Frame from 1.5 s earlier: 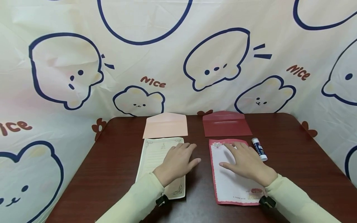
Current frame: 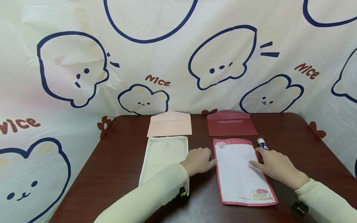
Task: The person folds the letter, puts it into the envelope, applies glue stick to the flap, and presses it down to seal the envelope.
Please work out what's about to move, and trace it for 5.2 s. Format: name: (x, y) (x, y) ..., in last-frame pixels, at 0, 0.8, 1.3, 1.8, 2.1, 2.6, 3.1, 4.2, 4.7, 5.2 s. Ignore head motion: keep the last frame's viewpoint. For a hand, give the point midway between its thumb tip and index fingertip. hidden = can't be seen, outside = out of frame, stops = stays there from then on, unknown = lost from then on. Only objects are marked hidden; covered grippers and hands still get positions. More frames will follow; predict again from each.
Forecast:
pink-bordered letter paper: (240, 169) (241, 168) (238, 168) (237, 165) (232, 161) (231, 156) (229, 153) (228, 172) (228, 181) (224, 176)
left hand: (209, 163) (215, 160) (214, 160) (211, 160) (206, 156) (204, 153) (201, 149) (199, 154) (211, 164) (210, 163)
right hand: (249, 159) (252, 157) (252, 154) (248, 155) (245, 157) (243, 152) (243, 150) (237, 152) (230, 156) (229, 149)

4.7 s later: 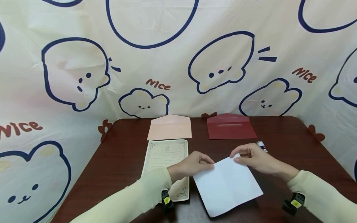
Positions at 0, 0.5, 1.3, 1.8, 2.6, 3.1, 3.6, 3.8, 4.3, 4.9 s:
pink-bordered letter paper: (228, 183) (224, 179) (223, 162) (223, 161) (226, 173) (226, 182) (227, 175) (225, 170) (222, 164) (228, 160)
left hand: (211, 167) (210, 166) (205, 158) (205, 158) (206, 161) (211, 173) (212, 174) (210, 170) (208, 168) (209, 158)
right hand: (229, 159) (229, 151) (231, 164) (232, 161) (229, 159) (223, 161) (226, 155) (226, 158) (222, 161) (227, 158)

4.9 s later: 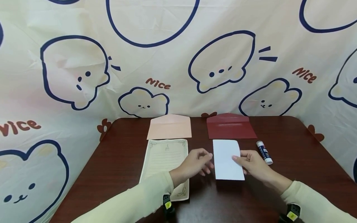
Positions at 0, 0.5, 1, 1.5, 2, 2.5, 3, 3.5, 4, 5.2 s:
pink-bordered letter paper: (228, 160) (233, 156) (235, 155) (235, 156) (234, 155) stops
dark red envelope: (230, 127) (230, 127) (230, 127) (230, 127) (222, 130) (222, 134) (224, 139) (223, 139) (226, 134) (216, 149)
left hand: (209, 158) (207, 146) (208, 143) (213, 143) (204, 147) (204, 143) (202, 146) (200, 151) (199, 137) (197, 131)
right hand: (227, 158) (233, 155) (235, 154) (235, 154) (235, 154) (235, 154) (235, 154) (234, 154) (235, 153) (233, 151)

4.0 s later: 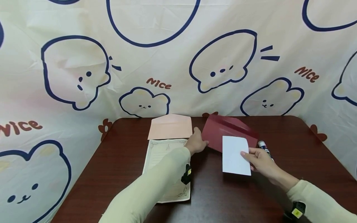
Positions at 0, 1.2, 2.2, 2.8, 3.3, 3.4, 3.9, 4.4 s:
pink-bordered letter paper: (236, 155) (233, 154) (237, 147) (235, 150) (234, 151) (234, 151) (231, 150) (231, 150)
dark red envelope: (228, 134) (217, 149) (216, 152) (214, 154) (215, 155) stops
left hand: (200, 137) (198, 132) (195, 134) (194, 135) (194, 137) (195, 138) (195, 140) (195, 143)
right hand: (237, 154) (235, 152) (238, 145) (235, 150) (235, 149) (235, 149) (233, 146) (233, 144)

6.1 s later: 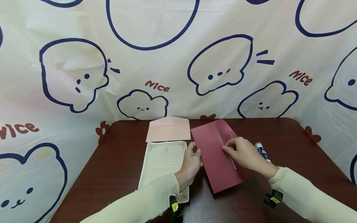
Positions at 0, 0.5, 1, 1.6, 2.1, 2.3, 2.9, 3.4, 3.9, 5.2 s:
dark red envelope: (221, 155) (219, 153) (215, 148) (209, 140) (209, 139) (210, 140) (217, 142) (220, 146) (222, 150) (222, 158)
left hand: (198, 146) (203, 151) (203, 150) (198, 146) (199, 146) (194, 141) (184, 142) (188, 149) (191, 152) (192, 163)
right hand: (220, 148) (218, 146) (220, 144) (233, 152) (233, 150) (235, 148) (241, 143) (244, 147) (245, 152) (242, 161)

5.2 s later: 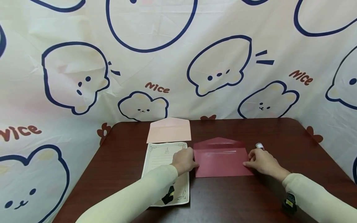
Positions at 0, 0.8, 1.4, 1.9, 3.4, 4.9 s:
blue and white glue stick: (261, 147) (261, 147) (261, 147) (261, 147) (263, 155) (246, 148)
left hand: (192, 164) (194, 164) (196, 162) (202, 163) (209, 171) (206, 151)
right hand: (242, 162) (243, 162) (244, 156) (246, 152) (258, 154) (241, 150)

